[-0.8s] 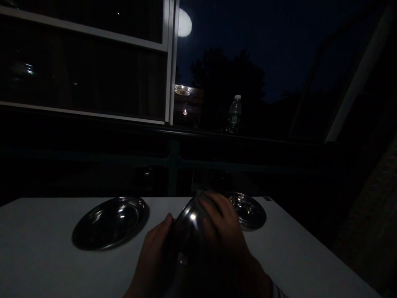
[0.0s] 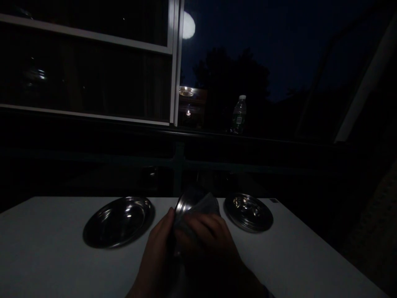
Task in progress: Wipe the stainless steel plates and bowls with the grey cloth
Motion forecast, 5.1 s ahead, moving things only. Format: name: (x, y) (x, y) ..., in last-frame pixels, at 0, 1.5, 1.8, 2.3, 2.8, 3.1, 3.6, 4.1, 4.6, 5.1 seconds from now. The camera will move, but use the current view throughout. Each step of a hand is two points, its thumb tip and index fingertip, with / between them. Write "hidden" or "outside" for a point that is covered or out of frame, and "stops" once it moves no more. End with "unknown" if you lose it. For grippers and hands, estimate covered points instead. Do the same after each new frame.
round stainless steel plate: (192, 222) (195, 225) (198, 224) (201, 227) (200, 234) (196, 235) (190, 229) (181, 221) (180, 224) (189, 235)
grey cloth: (201, 209) (204, 212) (205, 209) (207, 207) (213, 205) (215, 204) (219, 203) (218, 207) (213, 204) (217, 205)
left hand: (176, 207)/(182, 219) (178, 212)/(181, 221) (184, 214)/(185, 237) (187, 219)/(183, 246) (184, 216)/(178, 246) (179, 215)/(173, 245) (167, 204)/(168, 225) (154, 197)/(161, 199) (158, 199)/(165, 199) (170, 203)/(171, 210)
right hand: (186, 248)/(179, 230) (179, 256)/(174, 238) (192, 238)/(186, 221) (194, 239)/(188, 221) (206, 229)/(199, 213) (207, 231)/(200, 213) (213, 227)/(205, 205) (218, 224)/(209, 199) (214, 227)/(203, 208) (207, 236)/(196, 221)

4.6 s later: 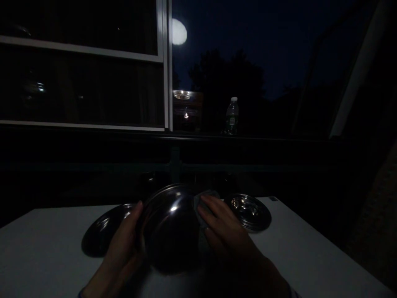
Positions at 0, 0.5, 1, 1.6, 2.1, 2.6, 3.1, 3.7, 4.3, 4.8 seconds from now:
round stainless steel plate: (174, 228) (183, 239) (182, 230) (176, 226) (181, 230) (167, 220) (172, 228) (183, 229) (181, 240) (171, 217)
grey cloth: (204, 207) (208, 208) (210, 213) (207, 210) (211, 216) (199, 217) (190, 225) (195, 221) (191, 222) (200, 223)
left hand: (151, 205)/(158, 204) (163, 208)/(164, 215) (156, 209)/(160, 209) (150, 205)/(157, 199) (153, 207)/(157, 205) (142, 205)/(149, 200) (149, 207)/(156, 206) (165, 213)/(170, 228) (162, 213)/(169, 219) (142, 205)/(149, 200)
right hand: (206, 230)/(194, 211) (199, 239)/(188, 224) (211, 221)/(199, 202) (208, 225)/(202, 198) (212, 218)/(207, 192) (187, 252)/(181, 230) (172, 264)/(164, 253) (173, 257)/(164, 239) (171, 264)/(162, 242) (184, 264)/(170, 253)

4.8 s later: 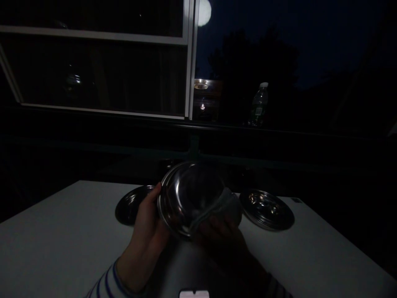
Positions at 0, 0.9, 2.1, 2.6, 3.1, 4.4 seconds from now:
round stainless steel plate: (192, 201) (199, 230) (202, 230) (204, 230) (193, 199) (198, 202)
grey cloth: (220, 211) (219, 212) (227, 211) (233, 206) (223, 212) (221, 216)
left hand: (166, 187)/(173, 183) (184, 194)/(191, 199) (187, 194)/(193, 198) (187, 195)/(194, 200) (164, 185)/(173, 182) (168, 188)/(177, 186)
right hand: (204, 245)/(191, 233) (200, 237)/(189, 223) (203, 234)/(199, 218) (205, 234)/(206, 211) (211, 237)/(200, 221) (207, 239)/(197, 226)

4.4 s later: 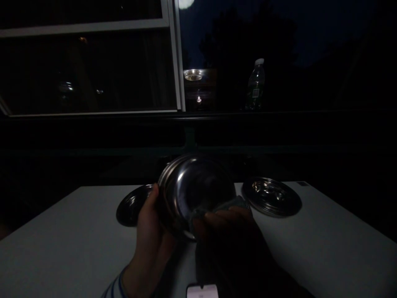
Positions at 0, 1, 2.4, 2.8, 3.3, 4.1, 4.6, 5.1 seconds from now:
round stainless steel plate: (196, 197) (200, 197) (199, 196) (193, 192) (197, 196) (199, 199) (207, 210) (207, 211)
grey cloth: (220, 210) (220, 210) (223, 209) (219, 214) (226, 203) (224, 209) (227, 206) (228, 205)
left hand: (162, 186)/(171, 183) (162, 184)/(168, 183) (163, 185)/(169, 181) (160, 184)/(167, 179) (162, 183)/(169, 180) (166, 183)/(175, 180) (174, 185)/(183, 184) (178, 186)/(186, 187)
right hand: (206, 237)/(194, 223) (200, 235)/(190, 222) (209, 229)/(201, 219) (218, 228)/(207, 223) (224, 223)/(215, 209) (234, 215)/(222, 205) (237, 202)/(227, 187) (236, 204)/(224, 190)

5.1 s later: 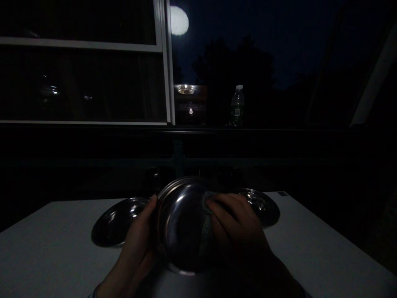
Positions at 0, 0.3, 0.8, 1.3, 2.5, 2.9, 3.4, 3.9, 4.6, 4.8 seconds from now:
round stainless steel plate: (189, 225) (193, 230) (194, 232) (192, 233) (192, 235) (195, 238) (188, 222) (189, 224) (186, 222) (184, 221)
grey cloth: (208, 219) (207, 219) (206, 222) (206, 224) (202, 222) (206, 214) (194, 235) (196, 227) (188, 237) (187, 238)
left hand: (161, 200)/(170, 201) (165, 201)/(172, 203) (168, 202)/(174, 206) (171, 204)/(175, 209) (172, 203)/(177, 211) (176, 205)/(180, 222) (158, 200)/(168, 201) (162, 201)/(169, 202) (158, 202)/(166, 201) (157, 202)/(164, 200)
right hand: (215, 217)/(205, 203) (215, 217)/(205, 204) (209, 222)/(200, 209) (205, 225)/(198, 212) (172, 264)/(173, 257) (200, 227)/(192, 213) (196, 239)/(189, 227) (197, 235)/(188, 225) (188, 246)/(182, 226) (191, 248)/(182, 225)

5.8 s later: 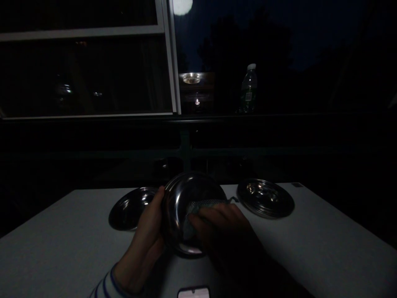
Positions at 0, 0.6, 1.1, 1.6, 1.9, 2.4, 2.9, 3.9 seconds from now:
round stainless steel plate: (195, 214) (200, 222) (192, 203) (192, 204) (191, 202) stops
grey cloth: (202, 211) (207, 201) (212, 202) (217, 198) (202, 212) (200, 208) (201, 209) (198, 216)
left hand: (169, 190)/(176, 195) (173, 192)/(181, 196) (159, 185)/(170, 181) (157, 185)/(167, 183) (160, 187)/(169, 186) (158, 187)/(169, 184) stops
right hand: (199, 228)/(192, 215) (202, 220)/(195, 207) (221, 218)/(211, 201) (225, 211)/(214, 195) (212, 223)/(201, 212) (206, 224)/(196, 217) (208, 219)/(200, 215) (206, 224)/(196, 217)

